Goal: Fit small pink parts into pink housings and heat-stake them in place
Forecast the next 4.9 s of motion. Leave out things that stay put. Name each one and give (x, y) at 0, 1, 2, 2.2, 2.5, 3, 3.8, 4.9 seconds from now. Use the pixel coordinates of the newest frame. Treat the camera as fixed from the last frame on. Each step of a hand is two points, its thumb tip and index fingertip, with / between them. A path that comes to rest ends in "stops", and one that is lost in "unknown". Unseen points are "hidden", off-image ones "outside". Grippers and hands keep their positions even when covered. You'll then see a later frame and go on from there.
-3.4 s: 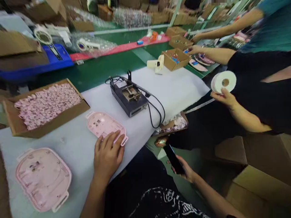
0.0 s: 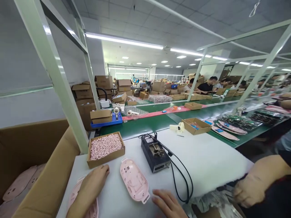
pink oval housing: (134, 180) (138, 188) (141, 189) (140, 187) (133, 174) stops
pink oval housing: (84, 200) (84, 200) (84, 200) (84, 200) (84, 200) outside outside (85, 217)
left hand: (105, 173)/(106, 177) (127, 185)/(127, 178) (129, 183)/(129, 174) (129, 184)/(129, 175) (115, 213)/(117, 201) (79, 206)/(77, 193) (77, 210)/(81, 204) (77, 202)/(84, 196)
right hand: (152, 216)/(147, 195) (130, 170)/(129, 173) (129, 165)/(123, 162) (117, 152)/(115, 153) (114, 153)/(114, 156) (82, 193)/(84, 197) (82, 193)/(77, 197) (79, 196)/(75, 191)

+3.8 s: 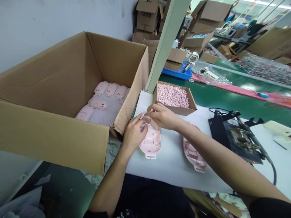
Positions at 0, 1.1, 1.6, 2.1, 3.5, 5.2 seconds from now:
pink oval housing: (150, 137) (150, 133) (152, 130) (154, 127) hidden (164, 114)
black soldering iron: (249, 134) (249, 134) (254, 129) (258, 138) hidden (221, 161)
right hand: (150, 117)/(145, 116) (146, 117)/(142, 111) (287, 139)/outside (282, 145)/(285, 142) unknown

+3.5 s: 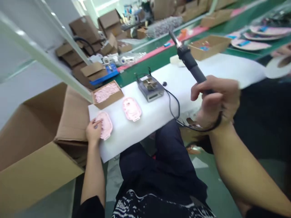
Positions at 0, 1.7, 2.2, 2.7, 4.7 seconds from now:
pink oval housing: (132, 109) (135, 122) stops

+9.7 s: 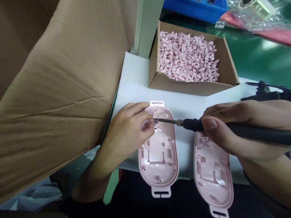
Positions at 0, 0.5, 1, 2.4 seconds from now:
black soldering iron: (234, 135) (208, 129) (206, 129) (205, 128)

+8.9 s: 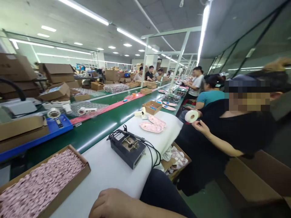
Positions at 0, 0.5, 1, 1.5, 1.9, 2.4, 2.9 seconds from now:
pink oval housing: hidden hidden hidden outside outside (120, 209) outside
right hand: outside outside outside (118, 203)/(112, 203) (115, 194)/(107, 197) (118, 205)/(110, 195) (100, 201)/(97, 198)

